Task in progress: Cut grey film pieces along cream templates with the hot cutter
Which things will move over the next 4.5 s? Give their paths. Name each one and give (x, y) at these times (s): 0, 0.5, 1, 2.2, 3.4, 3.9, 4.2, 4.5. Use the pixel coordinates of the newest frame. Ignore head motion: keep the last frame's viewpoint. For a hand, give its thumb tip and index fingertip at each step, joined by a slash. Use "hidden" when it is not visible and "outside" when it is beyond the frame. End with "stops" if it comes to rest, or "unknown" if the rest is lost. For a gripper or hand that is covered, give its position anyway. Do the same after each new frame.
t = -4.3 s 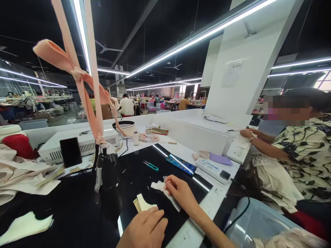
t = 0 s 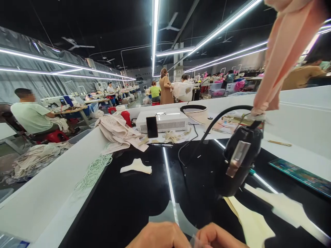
translucent grey film piece: hidden (184, 235) (179, 218) (177, 218) (179, 216) (183, 222) (188, 225) (190, 232)

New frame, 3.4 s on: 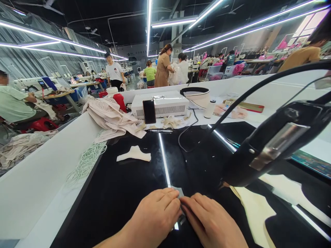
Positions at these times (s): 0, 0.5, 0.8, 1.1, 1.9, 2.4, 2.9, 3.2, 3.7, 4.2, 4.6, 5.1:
translucent grey film piece: (180, 200) (184, 206) (189, 207) (191, 214) (191, 216) (191, 215) (191, 215) (190, 215) (192, 215) (190, 210) (191, 207) (182, 197)
black handheld hot cutter: (274, 143) (274, 143) (264, 145) (255, 147) (227, 158) (228, 159) (219, 157) (217, 155) (232, 153) (300, 192) stops
left hand: (183, 209)/(182, 202) (190, 218)/(181, 210) (195, 226)/(184, 216) (193, 225)/(186, 216) (189, 222)/(186, 216) (188, 222)/(186, 214) (190, 221)/(186, 215) (189, 220)/(185, 214) (191, 224)/(190, 211) (191, 228)/(191, 209) (204, 243)/(202, 226) outside/(210, 223)

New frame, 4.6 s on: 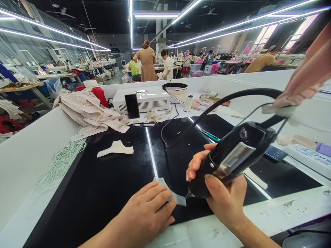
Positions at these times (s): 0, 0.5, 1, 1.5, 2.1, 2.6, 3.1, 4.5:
translucent grey film piece: (168, 189) (161, 183) (162, 182) (162, 183) (163, 182) (163, 181) (165, 186) (151, 201)
black handheld hot cutter: (232, 160) (233, 159) (233, 159) (233, 158) (233, 160) (238, 164) (240, 154) (169, 158)
left hand: (176, 215)/(177, 203) (184, 219)/(183, 199) (183, 218)/(183, 199) (182, 219)/(183, 202) (183, 216)/(184, 202) (183, 217)/(185, 204) (153, 201)/(160, 186) (138, 184)/(145, 181)
right hand: (205, 173)/(208, 150) (205, 173)/(208, 150) (205, 174)/(208, 150) (206, 171)/(209, 149) (203, 173)/(208, 152) (206, 177)/(208, 155) (211, 162)/(213, 146) (145, 175)/(155, 153)

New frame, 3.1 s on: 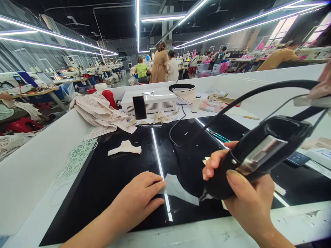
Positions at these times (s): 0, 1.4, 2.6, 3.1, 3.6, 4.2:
translucent grey film piece: (174, 187) (160, 200) (177, 202) (177, 200) (178, 202) (170, 209)
black handheld hot cutter: (256, 156) (181, 158) (206, 148) (203, 150) (205, 153) (205, 169)
left hand: (162, 201)/(168, 186) (147, 183)/(154, 180) (168, 222)/(177, 193) (171, 223)/(177, 186) (172, 229)/(177, 185) (171, 227)/(178, 186)
right hand: (224, 163)/(225, 147) (156, 174)/(165, 152) (179, 159)/(193, 134) (176, 161)/(189, 138) (180, 164)/(189, 142) (179, 184)/(184, 154)

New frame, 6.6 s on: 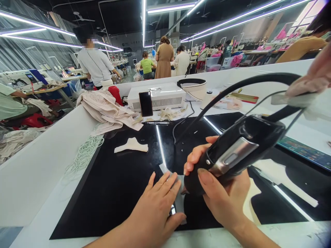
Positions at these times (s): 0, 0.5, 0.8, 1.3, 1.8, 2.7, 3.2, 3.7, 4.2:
translucent grey film piece: (178, 191) (180, 188) (180, 187) (180, 186) (180, 186) (182, 187) (183, 187) (184, 190) (185, 189)
black handheld hot cutter: (233, 154) (243, 161) (254, 153) (245, 156) (250, 164) (256, 176) (261, 171) (269, 155) (246, 161)
left hand: (181, 219)/(183, 183) (184, 223)/(188, 187) stops
right hand: (196, 165)/(208, 144) (203, 172)/(215, 148) (213, 165)/(224, 143) (207, 164)/(221, 145) (212, 173)/(221, 149) (217, 190)/(221, 158) (219, 181)/(225, 155) (226, 161)/(241, 142) (205, 172)/(218, 148)

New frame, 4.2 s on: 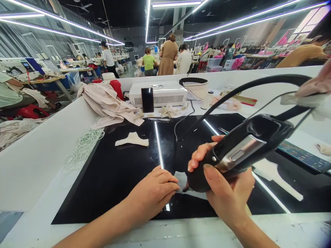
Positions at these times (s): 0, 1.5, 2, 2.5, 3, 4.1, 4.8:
translucent grey film piece: (181, 181) (180, 181) (180, 181) (180, 180) (173, 192) (175, 192) (176, 187)
black handheld hot cutter: (239, 152) (240, 150) (239, 151) (244, 160) (256, 140) (237, 139) (237, 137)
left hand: (175, 191)/(183, 194) (176, 216)/(182, 190) (176, 215)/(182, 189) (177, 216)/(185, 189) (181, 213)/(183, 183) (179, 212)/(183, 185) (177, 210)/(183, 186)
right hand: (202, 161)/(215, 141) (204, 162)/(218, 142) (204, 160)/(216, 142) (206, 171)/(213, 150) (215, 146)/(229, 130) (207, 144)/(218, 130) (208, 141)/(221, 128)

